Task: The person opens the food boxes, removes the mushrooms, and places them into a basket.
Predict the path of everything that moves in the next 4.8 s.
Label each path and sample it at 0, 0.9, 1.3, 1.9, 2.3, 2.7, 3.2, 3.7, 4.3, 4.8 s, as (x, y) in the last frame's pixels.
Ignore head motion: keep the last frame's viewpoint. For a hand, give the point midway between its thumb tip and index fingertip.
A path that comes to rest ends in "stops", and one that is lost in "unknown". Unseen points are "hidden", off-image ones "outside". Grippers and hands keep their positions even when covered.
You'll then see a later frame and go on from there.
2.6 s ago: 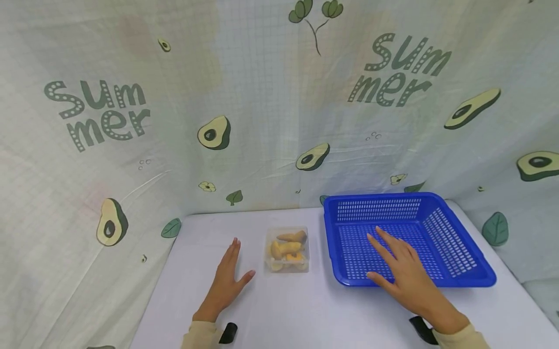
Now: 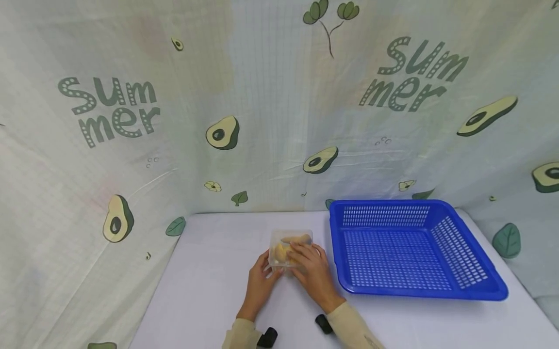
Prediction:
right hand: (289, 265) (288, 267) (289, 267) (287, 263) (288, 260) (294, 238) (305, 224) (306, 222) (304, 215) (304, 213)

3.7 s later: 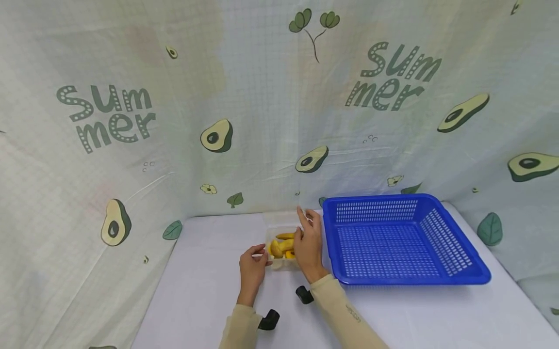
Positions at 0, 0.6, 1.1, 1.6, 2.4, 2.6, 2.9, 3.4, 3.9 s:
large tan mushroom: (281, 247) (281, 247) (281, 247) (281, 247) (282, 244) (281, 243) (282, 243) (283, 238) (290, 233)
right hand: (300, 219) (298, 213) (298, 210) (302, 218) (289, 243) (288, 245) (287, 245) (290, 242) (299, 237)

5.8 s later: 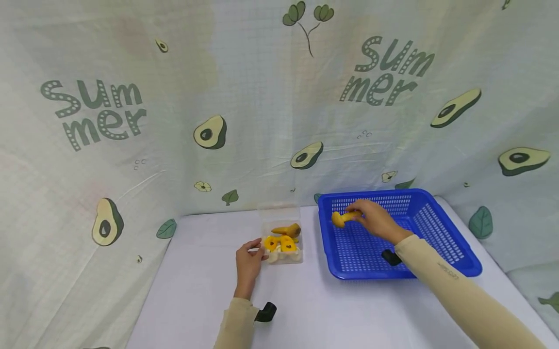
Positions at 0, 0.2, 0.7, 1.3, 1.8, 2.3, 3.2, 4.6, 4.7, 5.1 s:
large tan mushroom: (343, 219) (342, 220) (341, 230) stops
small yellow mushroom: (288, 244) (288, 244) (288, 244) (288, 244) (288, 244) (288, 244) (284, 246) (278, 236) (278, 235) (306, 217)
right hand: (352, 217) (350, 219) (347, 229) (341, 220) (311, 232) (292, 239) (283, 251) (279, 239) (282, 236) (316, 222)

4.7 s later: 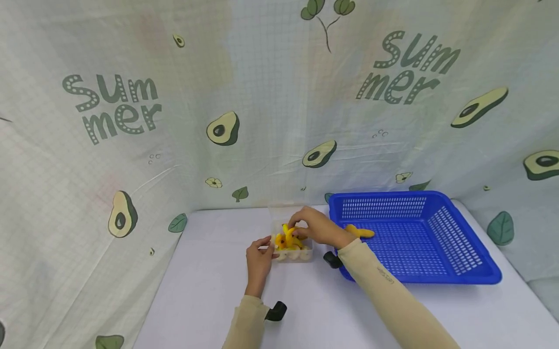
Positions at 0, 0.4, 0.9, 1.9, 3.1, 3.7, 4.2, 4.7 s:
small yellow mushroom: (291, 234) (321, 218) (371, 217) (403, 228) (394, 247) stops
right hand: (293, 235) (328, 222) (382, 223) (411, 231) (368, 232) (314, 237) (288, 236) (282, 243)

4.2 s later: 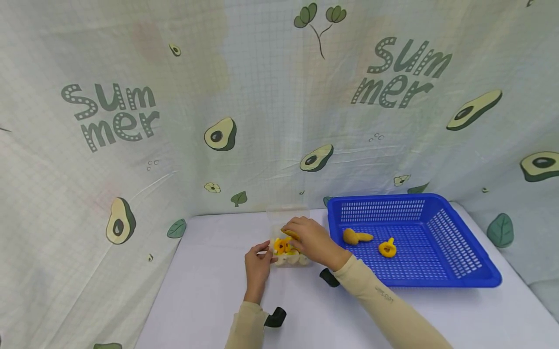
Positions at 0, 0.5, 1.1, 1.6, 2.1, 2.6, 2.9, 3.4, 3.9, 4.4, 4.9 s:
small yellow mushroom with white top: (281, 259) (281, 259) hidden hidden hidden (281, 249) (281, 243) (293, 229) (324, 217) (354, 216) (374, 223)
right hand: (286, 240) (280, 247) (278, 252) (276, 253) (276, 254) (280, 245) (282, 237) (299, 223) (332, 210) (367, 207) (384, 213)

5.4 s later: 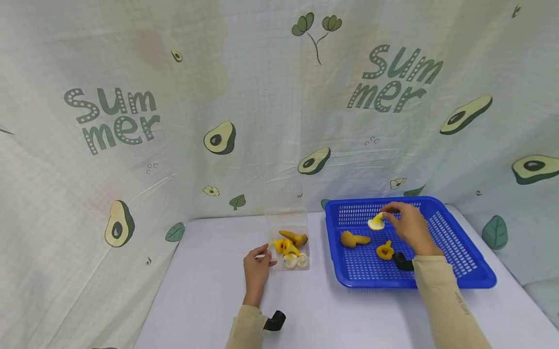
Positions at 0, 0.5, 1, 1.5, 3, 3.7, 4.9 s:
small yellow mushroom: (282, 246) (282, 246) (282, 246) (282, 246) (281, 245) (287, 231) (357, 213)
right hand: (387, 215) (379, 216) (333, 231) (308, 238) (287, 249) (292, 234) (363, 216)

